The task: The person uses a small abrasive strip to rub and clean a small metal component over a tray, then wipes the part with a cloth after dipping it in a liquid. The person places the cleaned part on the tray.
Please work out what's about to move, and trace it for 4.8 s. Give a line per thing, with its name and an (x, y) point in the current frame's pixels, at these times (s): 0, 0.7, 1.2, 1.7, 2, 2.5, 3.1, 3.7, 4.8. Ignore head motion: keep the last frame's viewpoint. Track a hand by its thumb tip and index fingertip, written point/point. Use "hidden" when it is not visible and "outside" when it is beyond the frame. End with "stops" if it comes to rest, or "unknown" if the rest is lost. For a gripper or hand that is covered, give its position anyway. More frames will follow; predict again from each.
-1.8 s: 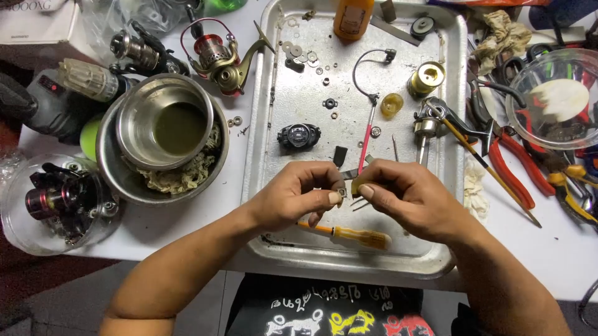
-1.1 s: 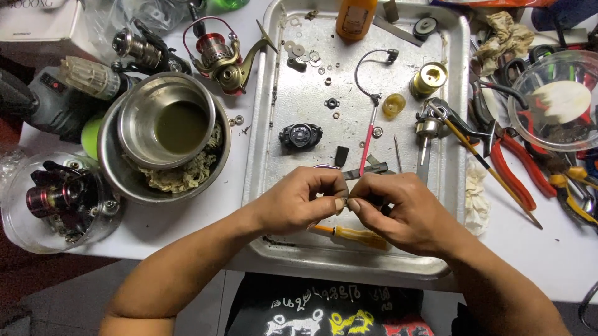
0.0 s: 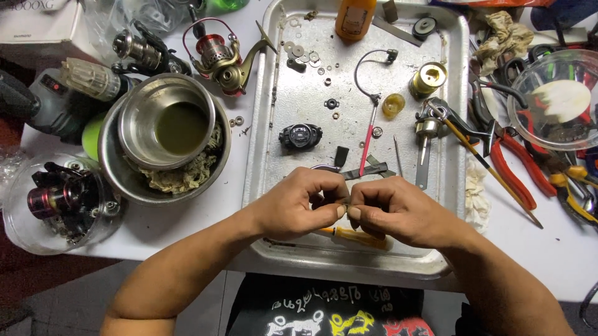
olive-yellow abrasive strip: (349, 206) (350, 210) hidden hidden hidden hidden hidden (355, 187) (348, 199)
right hand: (348, 212)/(364, 230) (348, 214)/(364, 230) (353, 205)/(367, 222) (350, 201)/(360, 216) (352, 203)/(362, 215) (353, 206)/(360, 215) (352, 203)/(363, 214) (359, 186)/(364, 195) (349, 201)/(363, 216)

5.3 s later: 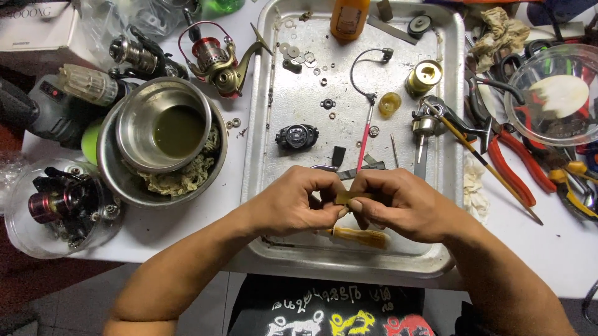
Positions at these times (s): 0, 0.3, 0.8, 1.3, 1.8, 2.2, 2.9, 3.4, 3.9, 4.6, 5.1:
small metal component: (349, 209) (349, 212) (346, 210) (346, 209) (347, 208) (348, 207) (343, 195) (331, 186) (323, 202) (309, 197) (323, 203)
olive-yellow abrasive strip: (347, 198) (348, 197) (339, 195) (336, 199) (332, 200) (340, 195) (340, 180) (350, 173) (354, 196) stops
left hand: (345, 212)/(340, 210) (344, 215)/(340, 216) (342, 212)/(336, 213) (341, 213)/(342, 211) (340, 212)/(341, 210) (345, 207)/(343, 208) (346, 199)/(345, 199) (328, 190)/(328, 192) (321, 205)/(324, 206) (310, 200)/(310, 202) (324, 206)/(324, 208)
right hand: (349, 199)/(359, 214) (351, 202)/(366, 219) (352, 194)/(363, 214) (345, 199)/(372, 212) (342, 200)/(368, 215) (349, 194)/(373, 210) (347, 181)/(358, 202) (359, 173)/(348, 174) (366, 182)/(350, 182) (350, 198)/(353, 164) (347, 205)/(339, 202)

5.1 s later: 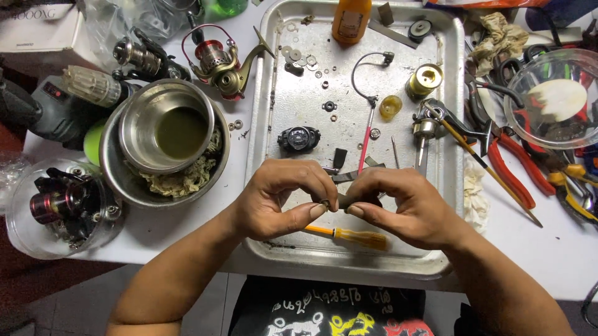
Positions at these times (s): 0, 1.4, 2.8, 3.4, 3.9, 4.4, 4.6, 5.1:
small metal component: (326, 204) (335, 188) (344, 194) stops
olive-yellow abrasive strip: (355, 201) (356, 172) (354, 171) (350, 167) (350, 166) (360, 160) (355, 161) (354, 162)
left hand: (327, 207)/(327, 209) (331, 191)/(335, 192) (346, 191)/(344, 197) stops
right hand: (349, 206)/(342, 204) (369, 185)/(357, 176) (350, 189)/(351, 199) (354, 189)/(356, 197) (355, 186)/(360, 192) (359, 180)/(368, 192) (356, 179)/(365, 191) (355, 182)/(362, 194)

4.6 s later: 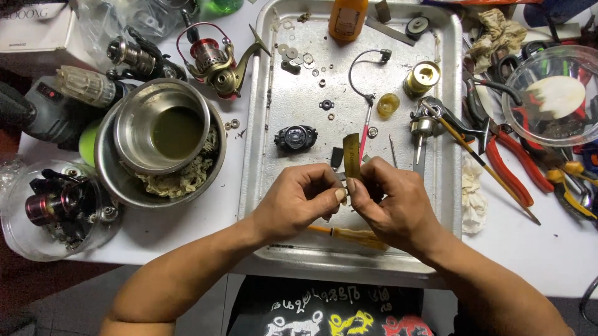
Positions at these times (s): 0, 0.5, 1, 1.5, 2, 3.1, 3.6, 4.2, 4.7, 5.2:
olive-yellow abrasive strip: (352, 161) (351, 161) (350, 162) (349, 161) (364, 149) (361, 154) (354, 161) stops
right hand: (354, 178)/(362, 190) (353, 181)/(360, 193) (351, 182)/(358, 193) (352, 182)/(358, 191) (362, 168)/(367, 183) (361, 173)/(367, 190) (351, 179)/(362, 194) stops

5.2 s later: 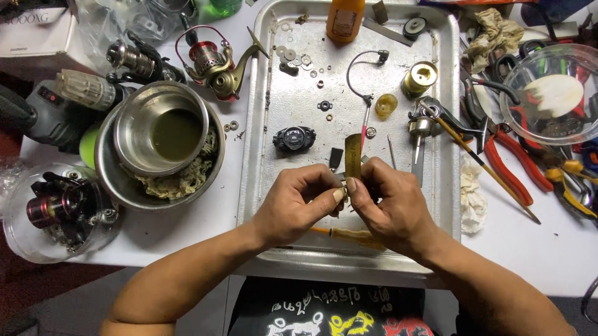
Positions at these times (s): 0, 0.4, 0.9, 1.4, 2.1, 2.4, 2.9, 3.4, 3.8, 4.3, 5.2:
olive-yellow abrasive strip: (353, 161) (350, 164) (350, 164) (351, 161) (367, 148) (351, 161) (352, 161) (364, 150) (343, 166) (347, 161) (353, 160)
left hand: (343, 194)/(345, 198) (340, 188)/(342, 194) (340, 191)/(344, 196) (343, 193)/(345, 199) (335, 181)/(338, 190) (342, 190)/(341, 197) (343, 192)/(344, 199) (339, 191)/(340, 198) (342, 195)/(339, 204) stops
right hand: (352, 179)/(361, 193) (348, 183)/(357, 197) (349, 181)/(358, 197) (349, 179)/(360, 193) (366, 167)/(370, 185) (350, 181)/(359, 196) (349, 179)/(360, 194) (363, 169)/(365, 191) (347, 187)/(350, 202) (352, 181)/(354, 193) (352, 176)/(361, 197)

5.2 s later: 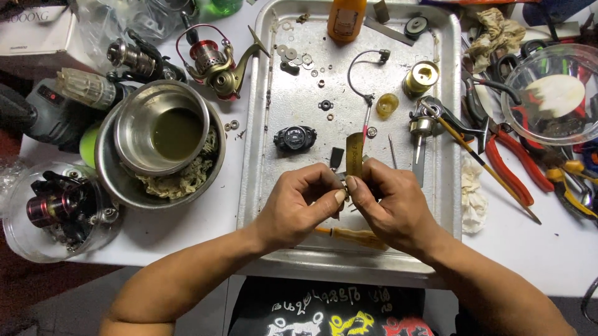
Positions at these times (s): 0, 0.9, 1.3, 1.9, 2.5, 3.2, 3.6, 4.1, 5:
olive-yellow abrasive strip: (354, 160) (352, 165) (354, 162) (351, 166) (355, 160) (354, 163) (351, 165) (377, 140) (352, 164)
right hand: (352, 175)/(362, 197) (347, 181)/(359, 201) (351, 179)/(364, 201) (347, 184)/(357, 202) (353, 175)/(364, 196) (350, 178)/(362, 198) (346, 180)/(360, 200) (371, 158)/(370, 183) (352, 183)/(356, 202)

